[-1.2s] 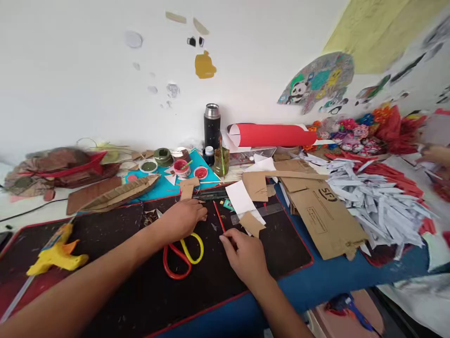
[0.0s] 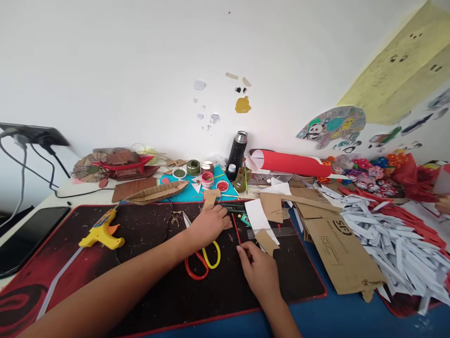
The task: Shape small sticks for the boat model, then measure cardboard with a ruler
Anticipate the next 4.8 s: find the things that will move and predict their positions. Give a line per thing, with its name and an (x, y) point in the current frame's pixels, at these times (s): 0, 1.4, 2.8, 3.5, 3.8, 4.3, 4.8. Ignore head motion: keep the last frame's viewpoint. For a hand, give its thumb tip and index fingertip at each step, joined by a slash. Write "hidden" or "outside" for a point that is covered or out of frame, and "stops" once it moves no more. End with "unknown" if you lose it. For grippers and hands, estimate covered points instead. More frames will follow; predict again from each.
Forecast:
short thin wooden stick: hidden hidden hidden hidden (218, 202) (210, 220) (208, 218)
left hand: (230, 224)/(223, 225) (206, 248)/(216, 249) (231, 195)/(234, 197) (232, 200)/(232, 204) (220, 207)/(216, 210) (210, 224)/(208, 224) (200, 214)/(203, 214)
right hand: (240, 245)/(238, 251) (237, 242)/(237, 250) (239, 244)/(236, 251) (239, 245)/(237, 250) (239, 247)/(236, 255) (215, 219)/(214, 226) (217, 210)/(215, 216)

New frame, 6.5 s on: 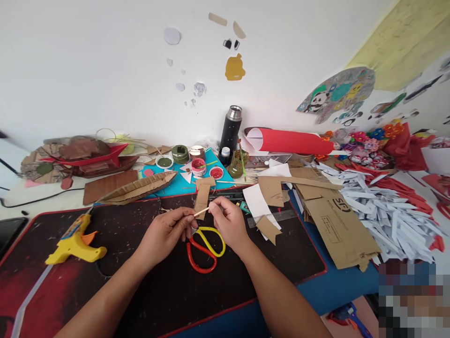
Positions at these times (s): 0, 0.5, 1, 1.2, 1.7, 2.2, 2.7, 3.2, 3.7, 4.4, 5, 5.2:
short thin wooden stick: (201, 212) (201, 213) (200, 213) (199, 214) (202, 213) (196, 222) (199, 219) (196, 210) (199, 212) (199, 215) stops
left hand: (194, 215)/(197, 223) (195, 218)/(197, 224) (194, 221)/(194, 222) (190, 221)/(192, 219) (186, 206)/(184, 211) (178, 201)/(172, 218) (198, 219)/(201, 223) (194, 215)/(198, 219) (198, 218)/(200, 226) (197, 220)/(190, 238) (198, 226)/(196, 235) (199, 226)/(198, 234)
right hand: (210, 202)/(210, 214) (210, 205)/(211, 214) (208, 207)/(210, 216) (208, 208)/(210, 218) (213, 206)/(215, 220) (204, 213)/(213, 229) (205, 211)/(209, 228) (213, 201)/(209, 209) (208, 208)/(206, 213) (206, 212)/(206, 216) (208, 214)/(205, 217) (209, 215)/(207, 218)

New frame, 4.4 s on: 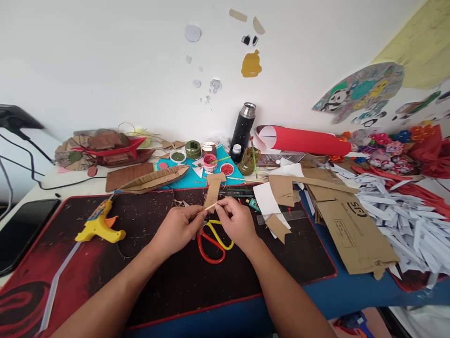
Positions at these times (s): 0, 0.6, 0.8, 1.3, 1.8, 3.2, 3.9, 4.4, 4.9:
short thin wooden stick: (210, 207) (211, 209) (212, 209) (211, 206) (211, 210) (191, 190) (126, 182) (127, 186) (130, 192)
left hand: (208, 212)/(201, 229) (209, 218)/(206, 227) (210, 218)/(208, 226) (208, 212)/(205, 227) (208, 217)/(203, 230) (190, 193)/(192, 209) (130, 181)/(129, 189) (136, 179)/(132, 182) (136, 183)/(133, 182)
right hand: (217, 205)/(216, 209) (218, 208)/(215, 211) (219, 208)/(217, 212) (217, 205)/(215, 208) (217, 208)/(216, 212) (220, 207)/(222, 215) (206, 217)/(202, 215) (207, 217)/(201, 218) (206, 219)/(200, 221)

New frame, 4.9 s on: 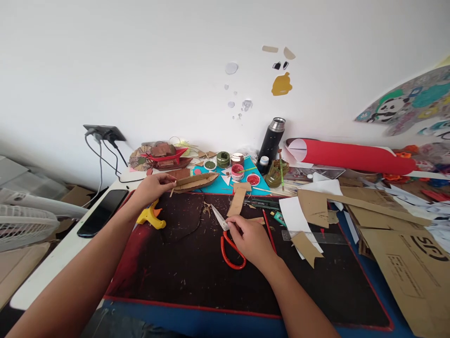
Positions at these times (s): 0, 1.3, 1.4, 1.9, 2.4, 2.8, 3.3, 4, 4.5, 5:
short thin wooden stick: (172, 191) (200, 189) (215, 194) (224, 204) (228, 208) stops
small pale wooden stick: hidden hidden hidden hidden hidden hidden hidden (299, 184) (295, 187) (295, 197)
left hand: (178, 183)/(175, 183) (204, 190)/(201, 190) (219, 196)/(216, 195) (224, 206)/(225, 202) (226, 212)/(228, 208) stops
right hand: (230, 223)/(225, 225) (230, 219)/(225, 221) (236, 214)/(230, 217) (298, 195)/(291, 197) (293, 188)/(291, 191) (290, 188)/(289, 190) (293, 182)/(292, 184) (303, 175)/(301, 178) (298, 175)/(300, 182) (298, 186)/(302, 193)

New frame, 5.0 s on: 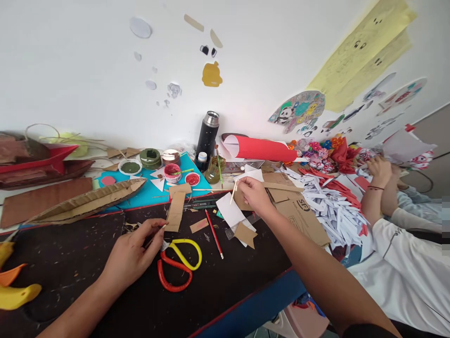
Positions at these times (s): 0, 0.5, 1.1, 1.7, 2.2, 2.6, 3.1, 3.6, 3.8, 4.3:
small pale wooden stick: (233, 192) (232, 178) hidden hidden hidden hidden hidden hidden hidden hidden
long wooden skewer: (202, 190) (202, 190) (202, 190) (203, 187) (203, 185) (203, 172) (202, 177) stops
notched cardboard piece: (245, 235) (245, 235) (245, 235) (247, 223) (246, 219) (246, 220) (245, 223) hidden hidden hidden
right hand: (235, 182)/(238, 187) (236, 169)/(238, 179) (218, 190)/(218, 193) (211, 192)/(213, 195) (214, 189)/(216, 193) (215, 188)/(216, 191) (216, 187)/(217, 190) (191, 197)/(192, 189) (188, 194)/(190, 185) (189, 196)/(190, 192)

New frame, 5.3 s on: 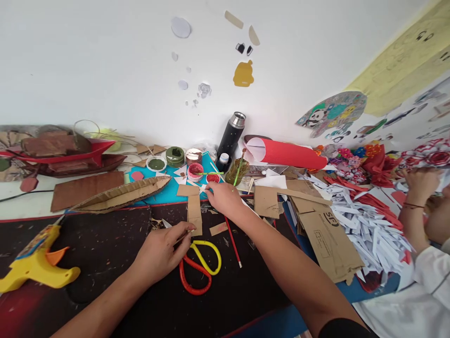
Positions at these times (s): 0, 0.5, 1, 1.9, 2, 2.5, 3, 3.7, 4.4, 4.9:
short thin wooden stick: (191, 232) (191, 232) hidden hidden hidden (163, 228) (164, 230) (161, 228) (169, 232) (171, 230)
flat wooden stick: hidden (196, 185) (191, 200) (178, 215) (182, 218) (193, 220) stops
left hand: (189, 233)/(194, 231) (189, 233)/(194, 232) (163, 221)/(168, 218) (166, 218)/(161, 220) (171, 226)/(165, 228) (183, 228)/(172, 234) (184, 226)/(177, 235) (179, 223)/(173, 233) (178, 232)/(176, 235) (180, 230)/(182, 228)
right hand: (207, 191)/(207, 190) (207, 189)/(208, 189) (200, 212)/(202, 213) (192, 212)/(198, 215) (195, 208)/(200, 210) (197, 213)/(196, 224) (193, 219)/(193, 227) (200, 211)/(200, 221) (200, 211)/(199, 218) (201, 210)/(196, 216)

